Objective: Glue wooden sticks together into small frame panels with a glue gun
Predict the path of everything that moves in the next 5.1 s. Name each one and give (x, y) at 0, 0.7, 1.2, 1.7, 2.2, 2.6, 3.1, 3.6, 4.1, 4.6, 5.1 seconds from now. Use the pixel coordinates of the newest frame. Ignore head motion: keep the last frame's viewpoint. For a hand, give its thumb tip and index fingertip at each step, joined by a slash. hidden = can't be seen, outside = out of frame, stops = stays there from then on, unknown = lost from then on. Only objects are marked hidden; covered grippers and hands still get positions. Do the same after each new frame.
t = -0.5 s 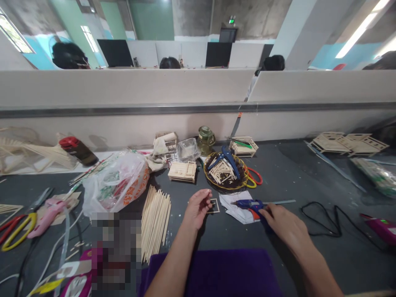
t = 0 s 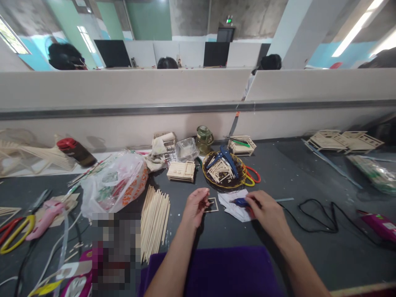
blue hot glue gun: (247, 204) (247, 204) (247, 204) (253, 205) (255, 202) (263, 193) (243, 194) stops
right hand: (247, 200)/(246, 202) (215, 193)/(214, 196) (218, 191)/(214, 189) (258, 206)/(263, 214) (258, 212)/(260, 211) (258, 203)/(259, 197) (238, 204)/(237, 197) (238, 204)/(235, 193) stops

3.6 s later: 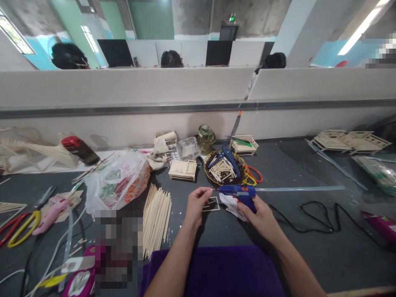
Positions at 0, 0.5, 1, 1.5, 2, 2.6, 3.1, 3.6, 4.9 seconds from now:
blue hot glue gun: (243, 192) (243, 192) (242, 192) (242, 192) (242, 192) (242, 193) (242, 192) (255, 195) (255, 204)
right hand: (239, 202)/(236, 192) (240, 203)/(237, 192) (239, 202)/(236, 193) (239, 202)/(236, 193) (238, 202)/(236, 193) (239, 202)/(236, 192) (238, 203)/(236, 193) (254, 203)/(257, 211) (228, 169)/(228, 172)

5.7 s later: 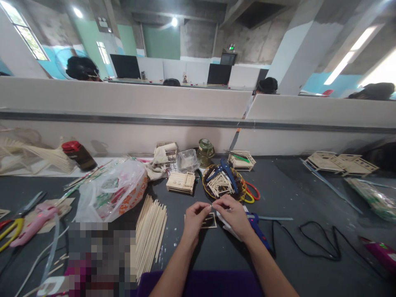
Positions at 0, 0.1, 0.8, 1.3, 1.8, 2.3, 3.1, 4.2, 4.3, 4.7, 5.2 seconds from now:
left hand: (212, 208)/(211, 208) (212, 208)/(212, 208) (212, 208)/(212, 208) (212, 208)/(212, 208) (212, 208)/(212, 208) (212, 207)/(211, 208) (212, 208)/(212, 208) (207, 205)/(207, 206) stops
right hand: (215, 205)/(213, 207) (215, 205)/(212, 208) (215, 206)/(213, 208) (214, 206)/(212, 208) (216, 206)/(213, 206) (216, 208)/(214, 208) (215, 206)/(213, 209) (237, 191)/(234, 191) (238, 189)/(236, 190) (229, 184)/(232, 186) (225, 187)/(227, 181)

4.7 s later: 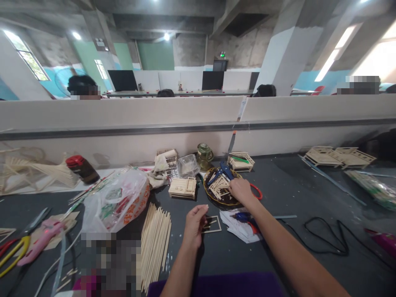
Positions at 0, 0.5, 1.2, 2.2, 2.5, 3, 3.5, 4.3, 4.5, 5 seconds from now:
blue hot glue gun: (246, 218) (246, 218) (246, 218) (252, 218) (257, 208) (240, 207) (238, 207) stops
right hand: (230, 186)/(233, 187) (226, 189)/(228, 183) (224, 193)/(224, 196) (256, 227)/(260, 231) (255, 223)/(249, 217) (235, 221)/(233, 219) (234, 221)/(231, 215) stops

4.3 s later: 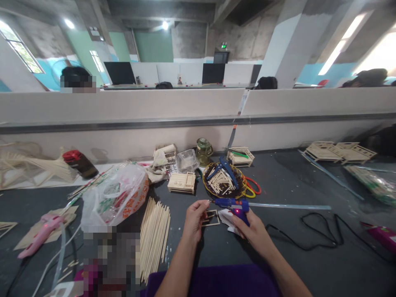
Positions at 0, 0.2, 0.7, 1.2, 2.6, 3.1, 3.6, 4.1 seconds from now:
blue hot glue gun: (236, 205) (236, 206) (236, 205) (236, 206) (242, 206) (243, 206) (248, 204) (250, 213)
right hand: (234, 215)/(230, 209) (234, 216)/(231, 208) (233, 215)/(230, 209) (233, 216)/(230, 209) (238, 216)/(235, 216) (239, 215)/(236, 217) (246, 212)/(245, 214) (251, 219)/(259, 229)

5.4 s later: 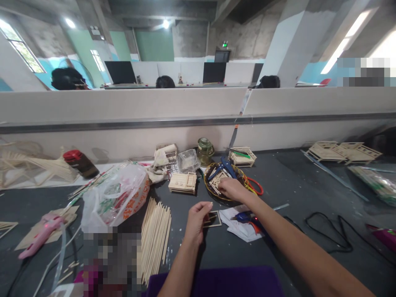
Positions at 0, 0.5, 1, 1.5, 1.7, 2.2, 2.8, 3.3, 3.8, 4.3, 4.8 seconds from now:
right hand: (221, 190)/(221, 192) (220, 190)/(220, 191) (222, 189)/(222, 191) (221, 187)/(221, 190) (218, 196)/(217, 198) (216, 205)/(213, 206) (216, 204)/(216, 207) (216, 204)/(214, 207) (217, 202)/(215, 205) (231, 190)/(229, 192) (227, 193)/(226, 195)

